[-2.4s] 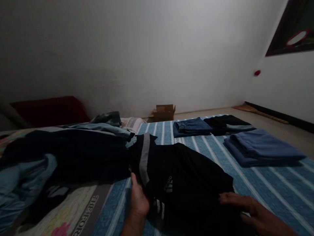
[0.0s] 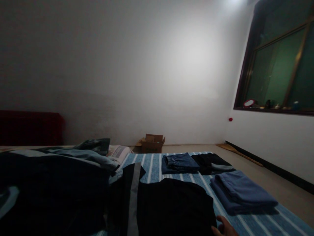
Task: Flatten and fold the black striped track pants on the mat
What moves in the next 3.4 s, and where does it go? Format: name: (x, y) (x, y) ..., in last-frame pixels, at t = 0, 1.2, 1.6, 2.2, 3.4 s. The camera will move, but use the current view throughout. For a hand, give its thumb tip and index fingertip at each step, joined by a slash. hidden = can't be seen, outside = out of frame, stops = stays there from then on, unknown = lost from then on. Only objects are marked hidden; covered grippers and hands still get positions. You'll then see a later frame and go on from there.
black track pants with grey stripe: hidden (165, 225) (175, 223) (177, 222) (190, 234)

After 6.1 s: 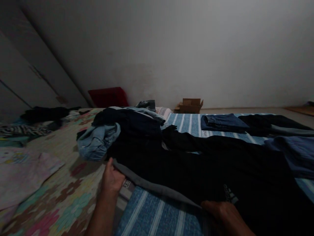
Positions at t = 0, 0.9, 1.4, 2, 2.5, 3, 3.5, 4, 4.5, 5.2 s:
black track pants with grey stripe: (206, 167) (204, 169) (195, 167) (195, 166) (192, 167) (199, 161) (200, 160) stops
left hand: (118, 158)/(122, 157) (114, 160)/(105, 165) unknown
right hand: (212, 218)/(203, 220) (219, 227)/(207, 229) (218, 223)/(208, 222) (226, 218)/(219, 218) (240, 225)/(231, 224) (244, 212)/(235, 202) (254, 215)/(243, 201) (259, 218)/(245, 198) (261, 220)/(247, 197) (310, 229)/(293, 204)

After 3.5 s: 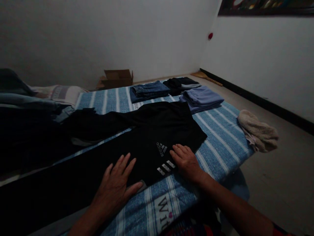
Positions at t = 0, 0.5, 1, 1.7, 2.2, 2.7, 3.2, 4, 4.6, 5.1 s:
black track pants with grey stripe: (135, 141) (134, 139) (134, 138) (133, 140) (131, 142) (131, 141) (131, 147) (134, 145) (133, 146) (129, 148)
left hand: (139, 182)/(135, 160) (142, 184)/(137, 158) (154, 169)/(149, 152) (156, 173)/(150, 153) unknown
right hand: (176, 157)/(169, 152) (179, 157)/(171, 150) (180, 157)/(172, 148) (198, 144)/(192, 136) (202, 145)/(194, 136) (197, 131)/(200, 128) (195, 129)/(199, 130) (195, 129)/(199, 135) (195, 130)/(197, 133) (157, 133)/(157, 134)

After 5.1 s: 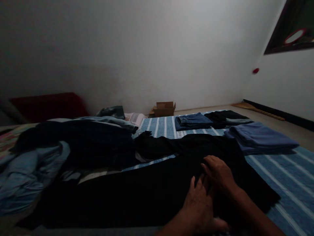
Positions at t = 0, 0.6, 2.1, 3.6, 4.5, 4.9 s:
left hand: (236, 233)/(220, 179) (218, 209)/(217, 189) (152, 150)/(155, 148) (113, 140)/(120, 135) (136, 152)/(135, 153) (136, 141)/(138, 139)

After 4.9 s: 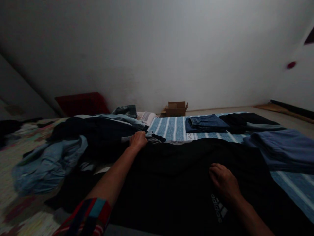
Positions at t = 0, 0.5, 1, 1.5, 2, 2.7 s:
black track pants with grey stripe: (182, 174) (181, 170) (182, 166) stops
left hand: (145, 139)/(147, 138) (141, 124)/(140, 122) (145, 127)/(144, 127) (143, 130)/(142, 130) (143, 127)/(142, 128) (143, 119)/(141, 121)
right hand: (211, 172)/(208, 172) (211, 171)/(208, 172) (211, 170)/(207, 170) (211, 170)/(207, 170) (201, 165)/(201, 167) (219, 140)/(218, 139)

